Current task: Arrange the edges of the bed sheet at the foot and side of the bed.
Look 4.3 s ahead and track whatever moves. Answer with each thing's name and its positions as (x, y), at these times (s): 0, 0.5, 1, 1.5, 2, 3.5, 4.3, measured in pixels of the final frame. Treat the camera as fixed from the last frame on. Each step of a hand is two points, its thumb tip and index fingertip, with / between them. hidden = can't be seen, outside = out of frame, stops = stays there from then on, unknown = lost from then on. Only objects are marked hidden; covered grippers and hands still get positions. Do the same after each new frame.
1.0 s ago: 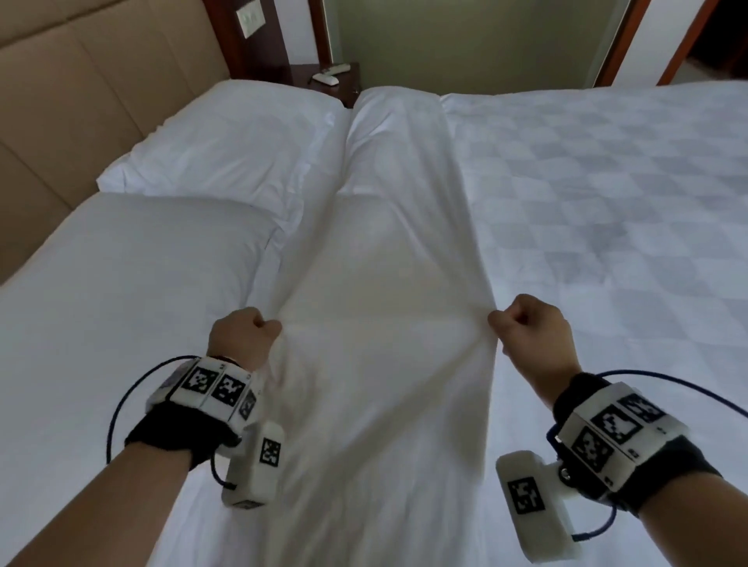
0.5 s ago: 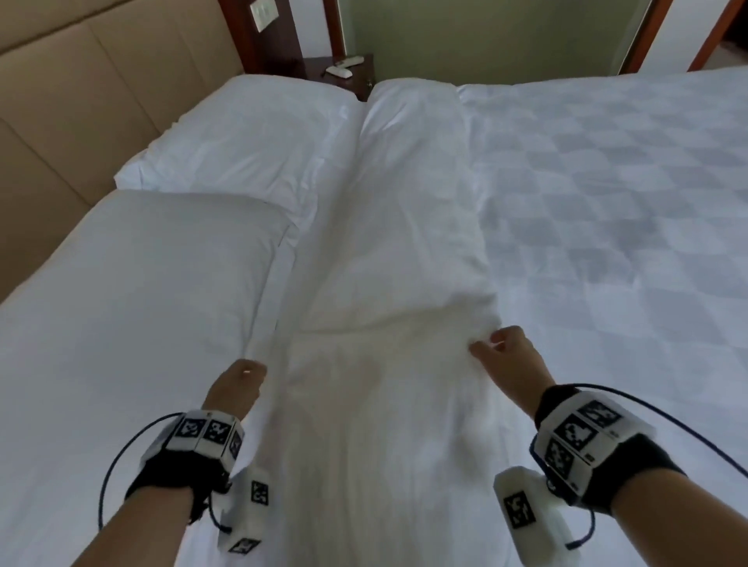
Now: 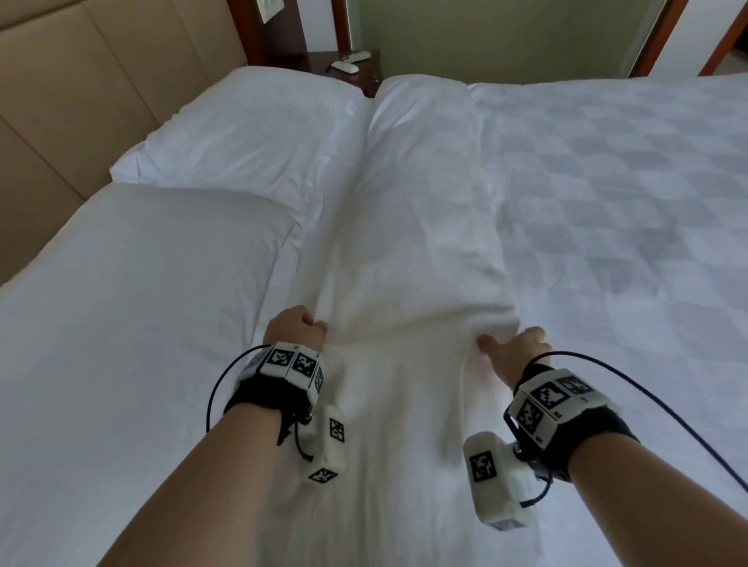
white duvet with folded-back sheet edge: (409, 321) (416, 320) (431, 319) (408, 285) (405, 328) (417, 327) (414, 395)
left hand: (317, 324)/(311, 333) (375, 326)/(366, 316) (356, 319)/(356, 320) (335, 293)/(334, 298) (325, 344)/(323, 361) (298, 376)/(298, 395) (259, 486)/(247, 491)
right hand: (480, 338)/(519, 343) (512, 307)/(514, 330) (527, 318)/(528, 313) (404, 317)/(395, 312) (478, 345)/(469, 347) (504, 411)/(505, 434) (495, 542)/(498, 551)

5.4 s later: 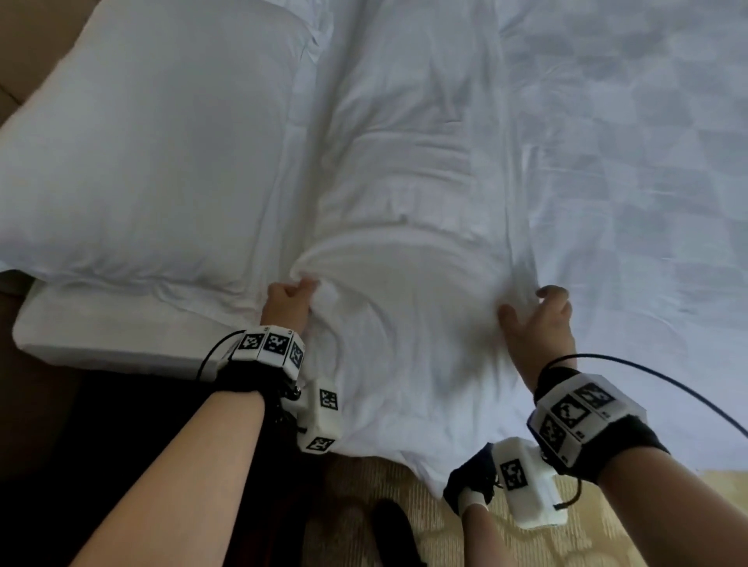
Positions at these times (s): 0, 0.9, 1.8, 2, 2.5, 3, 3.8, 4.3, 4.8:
white duvet with folded-back sheet edge: (427, 193) (421, 243) (413, 248) (420, 257) (421, 281) (421, 295) (425, 284) (428, 291) (427, 296)
left hand: (308, 278)/(302, 291) (294, 370)/(306, 359) (308, 411)/(298, 387) (307, 436)/(309, 436) (306, 433)/(305, 450) (294, 466)/(299, 467) (306, 455)/(299, 451) (303, 385)/(302, 384) (316, 398)/(321, 411)
right hand: (507, 307)/(533, 298) (499, 386)/(487, 392) (479, 430)/(481, 425) (478, 434)/(489, 426) (478, 430)/(490, 423) (490, 434)/(501, 431) (495, 458)/(506, 452) (498, 439)/(507, 438) (496, 413)/(485, 414)

